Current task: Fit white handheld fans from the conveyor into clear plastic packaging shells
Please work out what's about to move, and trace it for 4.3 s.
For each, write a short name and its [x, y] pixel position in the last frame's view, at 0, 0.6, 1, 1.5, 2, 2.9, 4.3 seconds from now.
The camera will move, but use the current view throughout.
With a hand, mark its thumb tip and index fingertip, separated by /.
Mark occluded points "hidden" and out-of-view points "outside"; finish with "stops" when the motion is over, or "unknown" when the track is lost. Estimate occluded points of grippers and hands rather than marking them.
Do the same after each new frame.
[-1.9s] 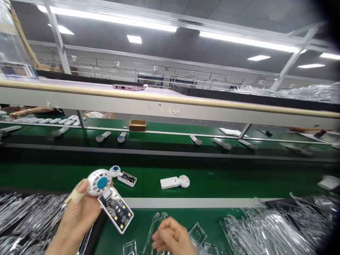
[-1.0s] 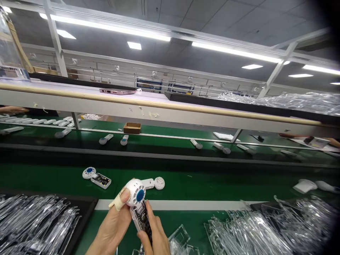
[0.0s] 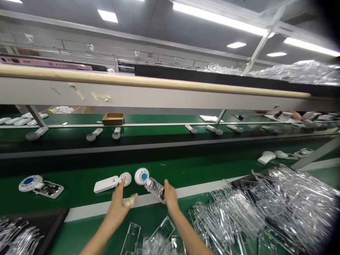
white handheld fan: [113, 183] [107, 182] [91, 216] [90, 236] [92, 234] hidden [39, 191]
clear plastic shell: [156, 189] [156, 182] stops
clear plastic shell: hidden hidden [153, 208] [111, 235] [118, 231] hidden [39, 199]
left hand: [137, 194]/[129, 178] [118, 182]/[117, 170] [98, 189]/[105, 180] [102, 197]/[112, 188] [121, 209]/[122, 199] unknown
right hand: [165, 179]/[161, 190] [170, 233]/[157, 227] [172, 219]/[156, 205] [126, 233]/[126, 205] [132, 221]/[131, 202] [161, 254]/[158, 228] [146, 233]/[139, 229]

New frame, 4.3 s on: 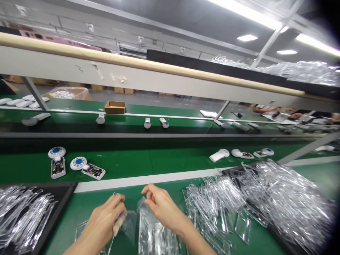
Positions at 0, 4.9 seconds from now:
left hand: [121, 210]/[123, 218] [141, 196]/[137, 184]
right hand: [149, 200]/[143, 197] [173, 198]/[163, 193]

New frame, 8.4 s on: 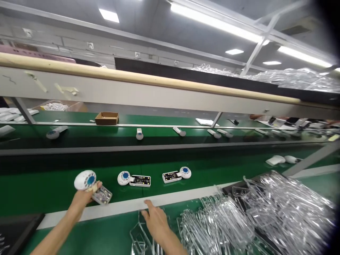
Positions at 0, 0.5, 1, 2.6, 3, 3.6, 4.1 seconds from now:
white handheld fan: [93, 186] [46, 177] [46, 177] [46, 177] [46, 177] [46, 177] hidden
white handheld fan: [134, 179] [124, 180] [116, 195] [108, 233] [82, 178] [73, 185] [73, 185]
white handheld fan: [176, 175] [176, 175] [176, 175] [176, 175] [176, 175] [120, 183] [110, 192]
clear plastic shell: hidden [148, 204] [140, 213] [132, 224] [89, 186] [76, 192] [76, 192]
left hand: [102, 182]/[99, 183] [117, 172]/[114, 178] [119, 171]/[114, 167] unknown
right hand: [145, 211]/[144, 203] [142, 213]/[142, 218] [148, 211]/[147, 198] [149, 191]/[137, 211] [162, 226]/[161, 235] outside/[150, 245] outside

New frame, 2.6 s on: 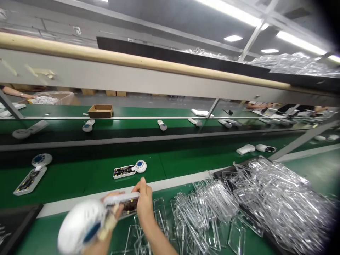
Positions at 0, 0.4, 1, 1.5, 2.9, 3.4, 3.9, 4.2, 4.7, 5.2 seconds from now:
white handheld fan: [101, 216] [76, 169] [65, 176] [65, 176] [65, 176] hidden hidden hidden hidden hidden
white handheld fan: [130, 169] [130, 169] [116, 171] [105, 181] [116, 201] [127, 204] [112, 172] stops
clear plastic shell: [124, 206] [83, 176] [69, 182] [69, 182] [69, 182] hidden hidden hidden hidden hidden
clear plastic shell: hidden [159, 209] [159, 209] [157, 214] [131, 204] [133, 207] hidden hidden hidden hidden
bunch of clear plastic shells: [149, 230] [149, 230] [149, 230] [149, 230] [149, 230] [149, 230] [149, 230] [149, 230] outside outside
right hand: [143, 178]/[133, 197] [157, 208]/[156, 216] [165, 233]/[146, 225] [166, 234]/[160, 236] [134, 209]/[133, 188] [148, 187]/[140, 201] [166, 248]/[165, 228] [157, 252]/[155, 243] outside/[152, 252] outside

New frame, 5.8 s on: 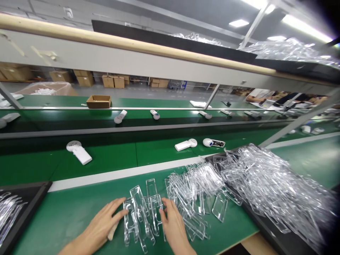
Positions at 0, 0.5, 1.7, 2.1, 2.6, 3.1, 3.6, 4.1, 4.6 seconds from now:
bunch of clear plastic shells: [142, 212] [139, 214] [140, 218] [138, 216] [133, 212] [142, 212] [144, 221] [145, 225] [136, 216]
left hand: [111, 219]/[125, 210] [126, 208]/[122, 215] [133, 217]/[130, 215] [133, 214]/[130, 209] [127, 200]/[125, 197] unknown
right hand: [164, 208]/[161, 201] [154, 191]/[153, 184] [155, 217]/[152, 208] [150, 220]/[148, 211] [156, 213]/[153, 198] [160, 223]/[159, 208] [157, 224]/[153, 208] [157, 215]/[155, 204] [166, 195]/[160, 191]

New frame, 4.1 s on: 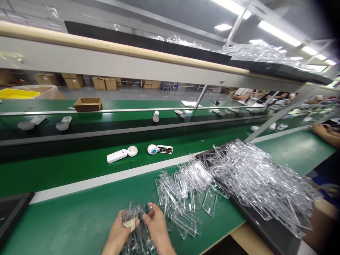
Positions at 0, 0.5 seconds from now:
bunch of clear plastic shells: [136, 228] [125, 220]
left hand: [138, 217]/[132, 215] [122, 208]/[120, 203]
right hand: [148, 217]/[146, 205] [155, 195]/[150, 192]

